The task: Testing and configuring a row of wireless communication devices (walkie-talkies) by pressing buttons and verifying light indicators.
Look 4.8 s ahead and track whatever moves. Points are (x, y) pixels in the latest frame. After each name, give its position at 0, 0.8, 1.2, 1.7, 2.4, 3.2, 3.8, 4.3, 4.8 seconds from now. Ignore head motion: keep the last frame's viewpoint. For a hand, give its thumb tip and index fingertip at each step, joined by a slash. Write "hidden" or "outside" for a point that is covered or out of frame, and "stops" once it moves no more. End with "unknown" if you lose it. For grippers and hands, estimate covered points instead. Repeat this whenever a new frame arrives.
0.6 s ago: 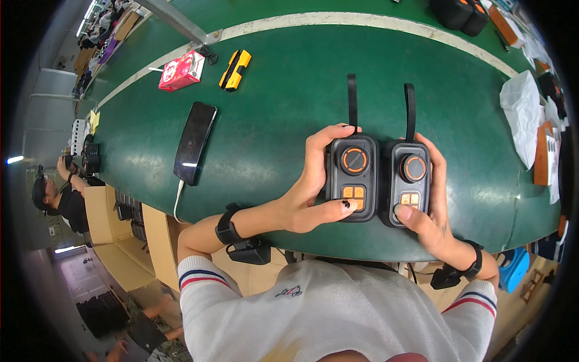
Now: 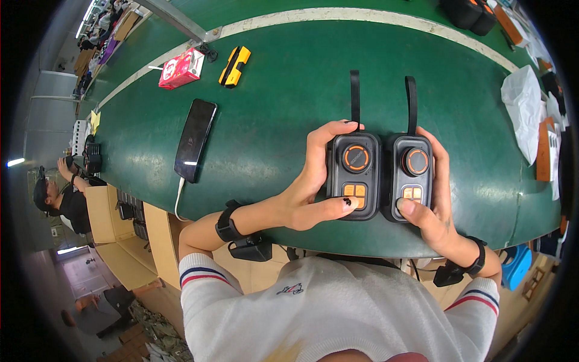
right hand: (402, 201)/(422, 127) (402, 201)/(421, 127) (403, 195)/(418, 126) (412, 185)/(415, 127) (412, 203)/(414, 123) (407, 254)/(412, 217) (404, 250)/(411, 219) (405, 248)/(415, 218) (401, 246)/(410, 216)

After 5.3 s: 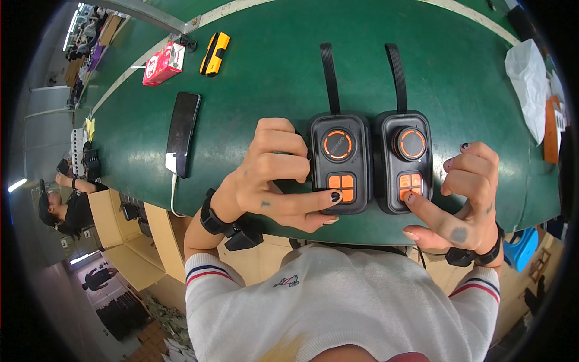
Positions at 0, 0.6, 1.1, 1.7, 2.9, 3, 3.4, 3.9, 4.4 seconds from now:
black device with orange buttons and strap: (405, 162) (405, 162) (405, 162) (405, 162) (405, 162) (405, 162) (405, 162) (401, 21) outside
left hand: (330, 211)/(331, 203) (330, 211)/(332, 203) (330, 211)/(332, 203) (328, 209)/(332, 202) (329, 210)/(333, 201) (329, 210)/(333, 201) (330, 205)/(335, 198) (331, 202)/(335, 195) (336, 199)/(344, 192)
right hand: (403, 231)/(415, 200) (401, 234)/(413, 202) (402, 230)/(413, 200) (402, 233)/(412, 200) (404, 228)/(410, 200) (404, 227)/(410, 200) (408, 214)/(415, 201) (394, 53)/outside outside

